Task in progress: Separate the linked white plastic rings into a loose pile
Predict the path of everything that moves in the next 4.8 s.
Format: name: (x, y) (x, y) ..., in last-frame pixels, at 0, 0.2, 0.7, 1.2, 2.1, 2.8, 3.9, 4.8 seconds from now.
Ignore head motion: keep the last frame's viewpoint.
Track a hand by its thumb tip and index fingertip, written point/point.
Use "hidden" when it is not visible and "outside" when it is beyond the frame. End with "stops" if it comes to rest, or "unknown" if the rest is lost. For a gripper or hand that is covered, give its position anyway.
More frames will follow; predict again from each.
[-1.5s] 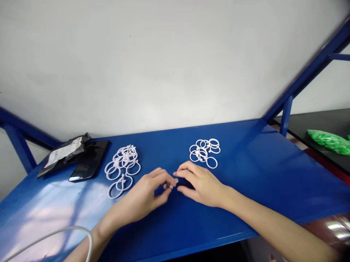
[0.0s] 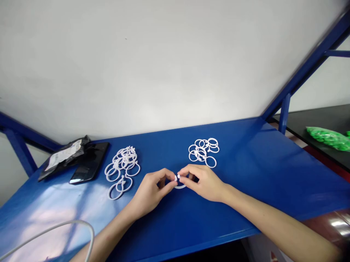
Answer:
white plastic ring: (179, 182) (178, 180) (179, 182) (180, 185) (198, 155) hidden hidden hidden
white plastic ring: hidden hidden hidden hidden (137, 149) (180, 179) stops
left hand: (176, 181)/(174, 182) (176, 179)/(175, 180) (178, 182)/(178, 182) (177, 187)/(179, 188) (141, 154)/(141, 156) (177, 189)/(177, 193) (173, 180)/(176, 180) (176, 181)/(177, 179)
right hand: (179, 179)/(177, 178) (179, 180)/(178, 180) (179, 183)/(178, 184) (180, 187)/(181, 188) (194, 156)/(193, 153) (181, 181)/(183, 181) (180, 181)/(179, 175) (180, 179)/(178, 180)

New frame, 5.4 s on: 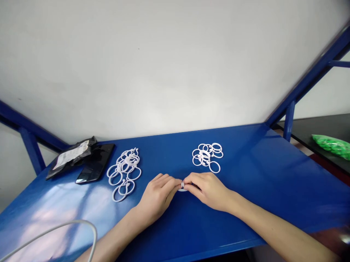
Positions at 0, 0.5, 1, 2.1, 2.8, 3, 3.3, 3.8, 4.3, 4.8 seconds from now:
white plastic ring: (183, 186) (183, 187) (183, 187) (204, 157) hidden hidden hidden hidden hidden hidden
white plastic ring: hidden hidden hidden hidden (184, 181) (185, 181) (183, 182) (183, 190) (181, 190) (182, 185)
left hand: (179, 185)/(182, 186) (180, 186)/(182, 188) (181, 187)/(180, 194) (135, 159)/(134, 161) (183, 193)/(186, 193) (179, 185)/(180, 181) (178, 182)/(180, 183) (184, 188)/(182, 193) (181, 189)/(182, 193) (180, 187)/(181, 187)
right hand: (184, 185)/(182, 187) (184, 186)/(184, 190) (184, 187)/(185, 193) (203, 157)/(201, 156) (185, 179)/(185, 179) (186, 177)/(187, 178) (185, 182)/(185, 182) (184, 187)/(184, 191) (186, 188)/(182, 193) (183, 186)/(182, 186)

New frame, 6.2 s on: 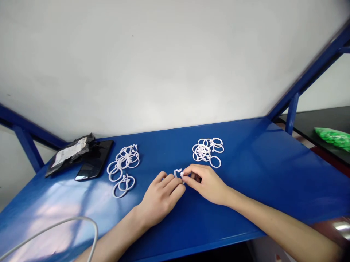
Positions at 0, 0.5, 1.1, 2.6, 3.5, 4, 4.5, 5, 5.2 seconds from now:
white plastic ring: (179, 175) (182, 177) (182, 177) (203, 150) hidden hidden hidden hidden hidden
white plastic ring: hidden hidden hidden (129, 154) (183, 179) (183, 180) (184, 187) (200, 152) (202, 151)
left hand: (181, 187)/(181, 193) (177, 178)/(181, 173) (178, 177)/(180, 179) (132, 158)/(127, 155) (179, 180)/(179, 182) (180, 180)/(182, 182) (182, 186)/(184, 187) (142, 164)/(141, 162) (127, 173)/(129, 165)
right hand: (183, 178)/(182, 180) (183, 179)/(183, 183) (184, 178)/(183, 178) (202, 152)/(202, 151) (185, 180)/(183, 181) (184, 182)/(184, 183) (185, 187)/(184, 190) (201, 153)/(199, 154) (204, 148)/(202, 147)

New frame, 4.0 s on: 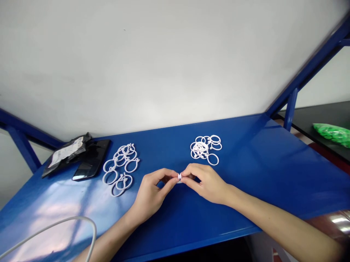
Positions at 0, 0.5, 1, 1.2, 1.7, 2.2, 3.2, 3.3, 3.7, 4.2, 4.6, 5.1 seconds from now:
white plastic ring: (180, 178) (181, 184) (198, 149) (199, 148) hidden hidden hidden hidden hidden hidden hidden hidden
white plastic ring: (125, 182) (125, 182) (124, 182) (124, 182) (126, 167) (172, 189) (178, 175) (178, 176) (179, 180) (179, 176) (201, 149) hidden
white plastic ring: (118, 188) (118, 188) (118, 188) (118, 188) (118, 188) (118, 188) (118, 188) (118, 188) (118, 188) (118, 188) (118, 190) (136, 181)
left hand: (177, 178)/(179, 179) (179, 184)/(181, 184) (140, 162)/(138, 160) (124, 172)/(127, 164) (134, 166)/(134, 164) (168, 178)/(176, 180) (176, 173)/(175, 173) (177, 175)/(176, 175) (179, 182)/(180, 183) (174, 183)/(177, 180) (117, 179)/(124, 171) (139, 172)/(143, 170)
right hand: (180, 179)/(181, 181) (182, 184)/(181, 188) (198, 151)/(197, 152) (201, 146)/(200, 144) (192, 159)/(189, 156) (177, 185)/(178, 185) (181, 175)/(180, 175) (181, 175)/(180, 177) (181, 181)/(179, 184) (181, 178)/(179, 180) (199, 147)/(198, 146) (193, 157)/(190, 154)

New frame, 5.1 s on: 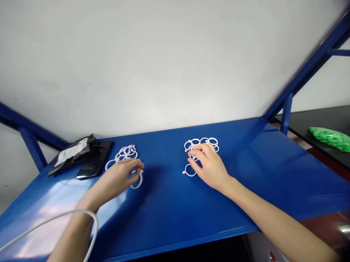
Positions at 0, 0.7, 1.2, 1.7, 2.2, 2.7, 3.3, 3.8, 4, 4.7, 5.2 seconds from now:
white plastic ring: (136, 179) (175, 177) (175, 178) (175, 172) (197, 154) hidden hidden hidden hidden hidden hidden
white plastic ring: (132, 166) (132, 166) (132, 166) (132, 166) (145, 163) (159, 168) (161, 170) (161, 168) (162, 168) (175, 172) (174, 175)
left hand: (139, 171)/(143, 170) (173, 176)/(171, 177) (176, 181)/(175, 182) (170, 175)/(172, 172) (145, 164)/(149, 161) (157, 169)/(164, 167) (159, 172)/(166, 168) (160, 170)/(167, 165) (163, 171)/(168, 166) (173, 174)/(173, 174) (174, 178)/(176, 178)
right hand: (190, 158)/(188, 155) (178, 177)/(178, 178) (178, 179)/(177, 183) (180, 172)/(179, 175) (195, 152)/(193, 150) (190, 161)/(189, 157) (196, 155)/(193, 151) (202, 141)/(201, 140) (204, 141)/(202, 139) (177, 174)/(176, 174) (177, 176)/(175, 178)

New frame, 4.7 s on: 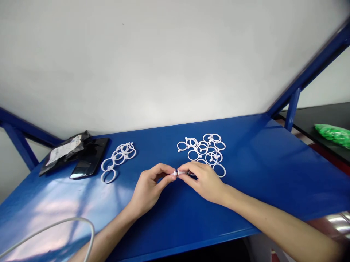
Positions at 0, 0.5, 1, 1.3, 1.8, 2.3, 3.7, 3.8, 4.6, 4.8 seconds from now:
white plastic ring: (177, 173) (176, 176) (177, 173) (202, 152) hidden hidden hidden hidden hidden hidden
white plastic ring: hidden hidden hidden hidden (130, 152) (127, 153) (179, 175) (178, 174) (178, 178) (195, 157)
white plastic ring: hidden hidden hidden hidden hidden (137, 161) (139, 168) stops
left hand: (175, 174)/(174, 174) (175, 178)/(178, 179) (173, 177)/(177, 173) (138, 152)/(135, 151) (134, 149)/(134, 152) (128, 147)/(129, 151) (176, 174)/(176, 175) (175, 173)/(176, 174) (175, 177)/(177, 178) (154, 166)/(149, 166)
right hand: (179, 175)/(177, 174) (179, 177)/(176, 179) (178, 178)/(178, 179) (198, 149)/(199, 151) (192, 157)/(191, 157) (189, 163)/(188, 161) (180, 175)/(180, 174) (182, 172)/(180, 175) (179, 179)/(178, 180) (191, 157)/(191, 160)

